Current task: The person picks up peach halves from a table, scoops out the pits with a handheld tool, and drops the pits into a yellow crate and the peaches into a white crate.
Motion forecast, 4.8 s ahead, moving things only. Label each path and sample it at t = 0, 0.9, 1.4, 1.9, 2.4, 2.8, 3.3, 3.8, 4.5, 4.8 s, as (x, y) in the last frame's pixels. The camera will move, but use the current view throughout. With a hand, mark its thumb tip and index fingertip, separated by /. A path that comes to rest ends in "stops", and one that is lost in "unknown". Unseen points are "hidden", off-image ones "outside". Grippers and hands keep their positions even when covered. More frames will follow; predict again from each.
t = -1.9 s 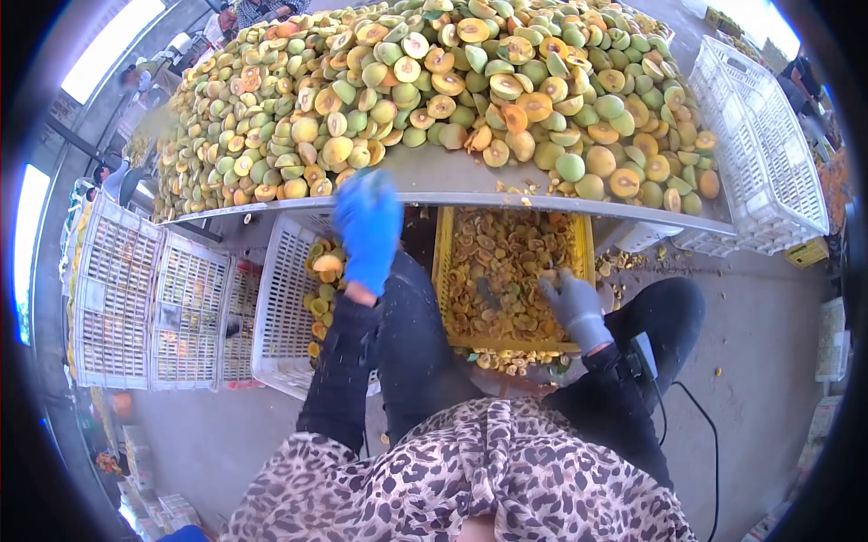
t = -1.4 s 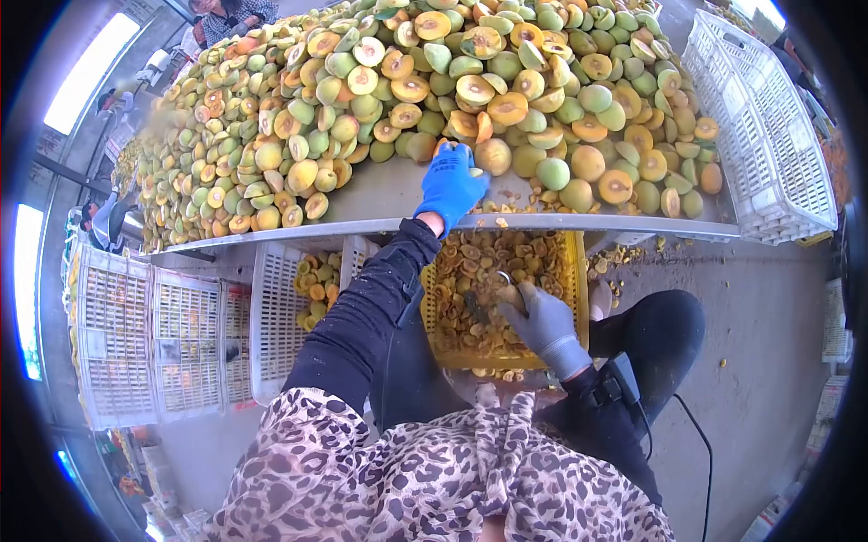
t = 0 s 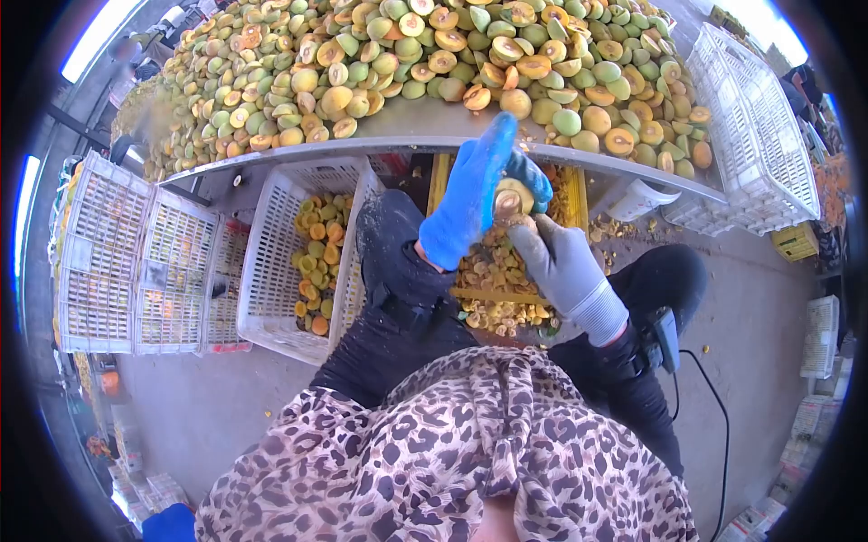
pitting tool with metal loop and wooden handle: (521, 225) (538, 226) (539, 200) (510, 237) (540, 182) (541, 181) (542, 236) (557, 209) (531, 211) (560, 238)
yellow-green peach half: (513, 198) (485, 180) (465, 223) hidden hidden hidden hidden hidden hidden hidden
orange peach half: (477, 98) (477, 98) (477, 98) (483, 92) (505, 112) (525, 157) (530, 172) (477, 181) (458, 190) hidden
left hand: (482, 123)/(532, 166) (467, 146)/(498, 153) (448, 182)/(452, 188) (482, 91)/(475, 64) (516, 101)/(509, 102) (506, 129)/(530, 127) (516, 129)/(546, 151) (480, 171)/(468, 149) (434, 159)/(443, 156) (343, 179)/(342, 179)
right hand: (516, 228)/(525, 236) (541, 220)/(535, 243) (530, 204)/(551, 210) (508, 238)/(527, 247) (537, 185)/(528, 193) (543, 185)/(525, 196) (551, 217)/(523, 255) (539, 215)/(558, 220) (529, 216)/(542, 219) (552, 235)/(569, 245)

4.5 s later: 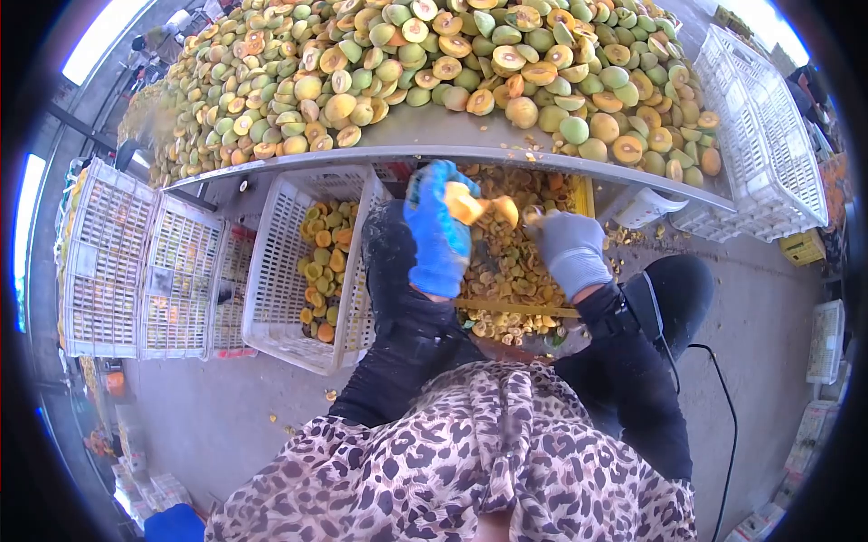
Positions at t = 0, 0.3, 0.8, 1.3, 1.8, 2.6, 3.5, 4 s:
pitting tool with metal loop and wooden handle: (537, 222) (567, 249) (530, 245) (515, 171) (513, 214) (535, 260) (553, 241) (525, 227)
yellow peach half: (457, 99) (457, 99) (453, 86) (480, 130) (501, 191) (509, 193) (318, 233) hidden
green peach half: hidden hidden hidden hidden (443, 132) (443, 132) (443, 132) (455, 115)
left hand: (438, 172)/(447, 168) (346, 190)/(345, 190) (460, 112)/(470, 88) (473, 122)/(484, 112) (495, 159)/(504, 151) (483, 151)/(530, 171) (372, 167)/(358, 162) (461, 105)/(467, 106)
right hand: (535, 228)/(549, 231) (558, 246)/(575, 256) (519, 246)/(536, 247) (512, 182)/(523, 185) (510, 223)/(508, 230) (541, 230)/(521, 286) (548, 242)/(565, 253) (519, 233)/(533, 237)

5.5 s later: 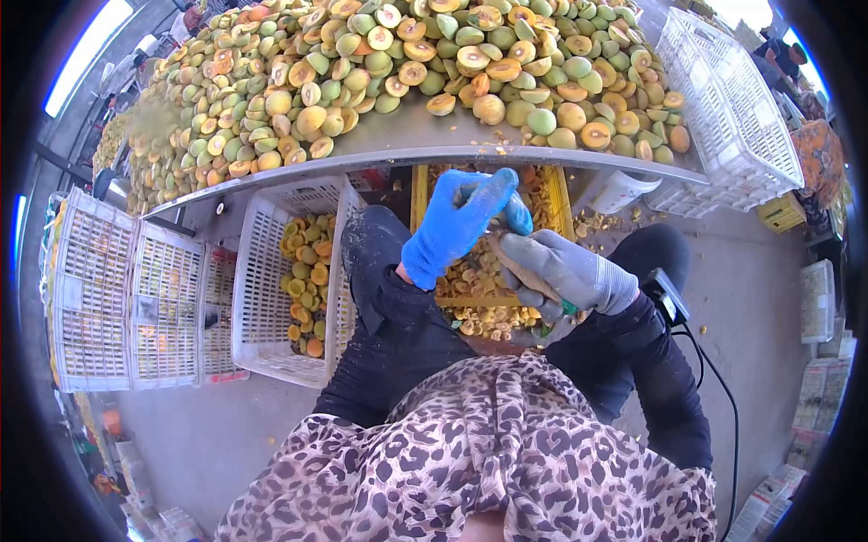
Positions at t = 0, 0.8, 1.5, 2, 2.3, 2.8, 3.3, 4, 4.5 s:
pitting tool with metal loop and wooden handle: (522, 270) (494, 259) (475, 222) (516, 243) (498, 241) (515, 181) (502, 219) (506, 237) (503, 221)
green peach half: hidden (459, 208) (436, 212) hidden hidden hidden hidden hidden hidden
yellow-orange peach half: (441, 104) (441, 104) (441, 104) (441, 104) (449, 95) (468, 134) (483, 193) (493, 210) (450, 191)
left hand: (506, 168)/(520, 215) (444, 170)/(470, 175) (446, 220)/(441, 201) (366, 150)/(348, 133) (454, 101)/(431, 84) (438, 125)/(468, 118) (458, 152)/(491, 153) (465, 150)/(517, 181) (423, 157)/(456, 155)
right hand: (505, 239)/(518, 289) (495, 251)/(503, 276) (474, 228)/(498, 226) (509, 246)/(529, 249) (497, 249)/(510, 243) (506, 192)/(513, 192) (493, 226)/(509, 230) (497, 244)/(495, 252) (503, 222)/(514, 233)

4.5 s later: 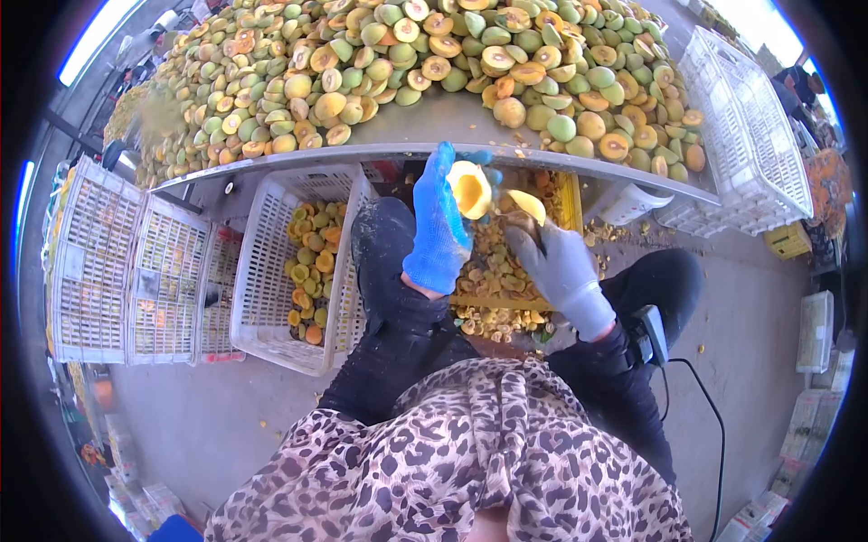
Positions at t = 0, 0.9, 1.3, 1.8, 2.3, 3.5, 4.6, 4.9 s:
pitting tool with metal loop and wooden handle: (519, 224) (524, 239) (524, 224) (540, 195) (545, 210) (530, 198) (533, 215) (572, 206)
large yellow peach half: (509, 112) (514, 113) (495, 120) (515, 170) (527, 181) (495, 199) hidden hidden
reddish-orange peach half: (490, 96) (490, 96) (490, 96) (490, 96) (490, 96) (490, 96) (504, 118) (503, 148)
left hand: (446, 152)/(478, 154) (516, 123)/(521, 94) (513, 118)/(506, 114) (492, 122)/(535, 130) (506, 131)/(547, 147) (492, 188)/(488, 164) (510, 117)/(504, 111) (490, 217)/(478, 197)
right hand: (520, 226)/(529, 237) (518, 244)/(538, 247) (522, 230)/(530, 231) (532, 199)/(525, 211) (537, 214)/(545, 221) (523, 207)/(549, 209) (529, 222)/(537, 222) (564, 216)/(564, 211)

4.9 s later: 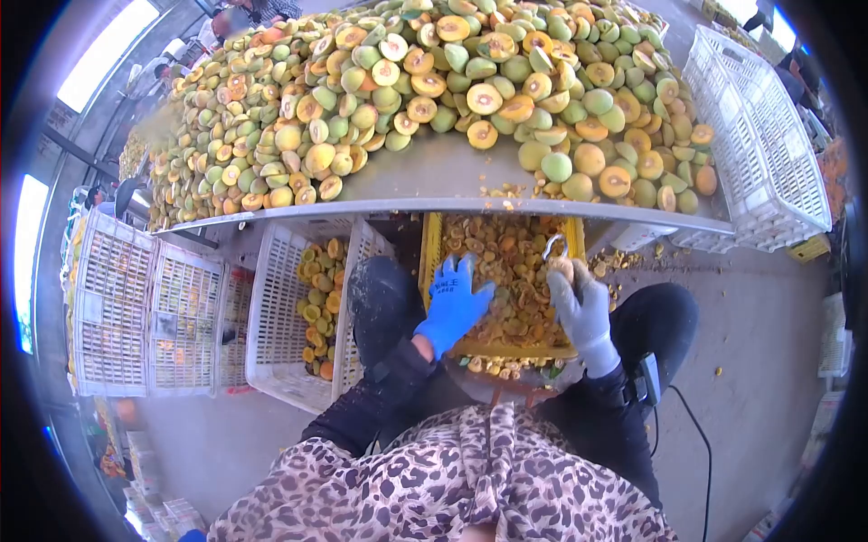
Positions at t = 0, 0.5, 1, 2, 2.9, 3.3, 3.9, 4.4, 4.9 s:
pitting tool with metal loop and wooden handle: (559, 267) (541, 268) (527, 282) (524, 290) (497, 313) (504, 330) (518, 330) (503, 326) (508, 374)
reddish-orange peach half: (478, 217) (479, 268) (478, 308) stops
yellow-green peach half: (442, 119) (446, 119) (488, 191) (492, 271) (473, 290) (484, 294) (490, 295) (489, 303) (487, 318)
left hand: (480, 273)/(467, 253) (490, 134)/(451, 107) (464, 177)/(483, 168) (488, 267)/(510, 247) (453, 257)/(489, 256) (463, 262)/(494, 259) (493, 271)/(506, 230) (469, 274)/(510, 263) (481, 272)/(514, 312)
right hand: (549, 280)/(552, 272) (534, 275)/(546, 271) (526, 289)/(535, 283) (498, 308)/(517, 300) (482, 326)/(506, 316) (485, 338)/(477, 333) (506, 336)/(484, 334) (487, 340)/(492, 350) (505, 343)/(501, 384)

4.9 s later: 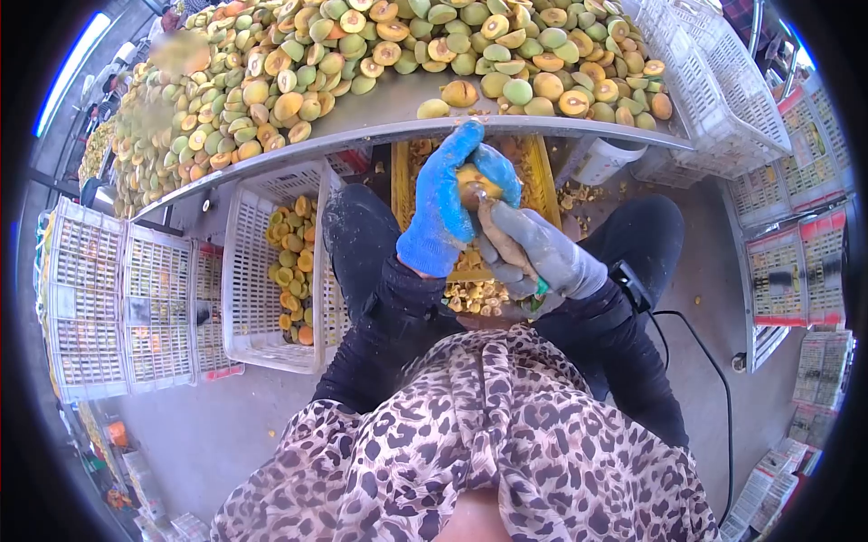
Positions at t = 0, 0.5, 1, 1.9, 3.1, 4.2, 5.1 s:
pitting tool with metal loop and wooden handle: (505, 244) (509, 192) (525, 194) (470, 158) (495, 233) (487, 192) (522, 150)
yellow-green peach half: (476, 187) (448, 184) (324, 182) hidden hidden hidden hidden
pale yellow peach half: (433, 110) (433, 110) (433, 110) (451, 145) (469, 181) (413, 236) hidden
left hand: (467, 134)/(502, 172) (459, 178)/(446, 149) (356, 161)/(346, 163) (410, 105)/(457, 100) (452, 132)/(486, 150) (403, 215)/(396, 193) (462, 80)/(482, 80)
right hand: (498, 205)/(498, 262) (493, 198)/(519, 204) (515, 193)/(534, 204) (462, 160)/(472, 172) (496, 200)/(492, 260) (473, 197)/(492, 195) (515, 152)/(513, 160)

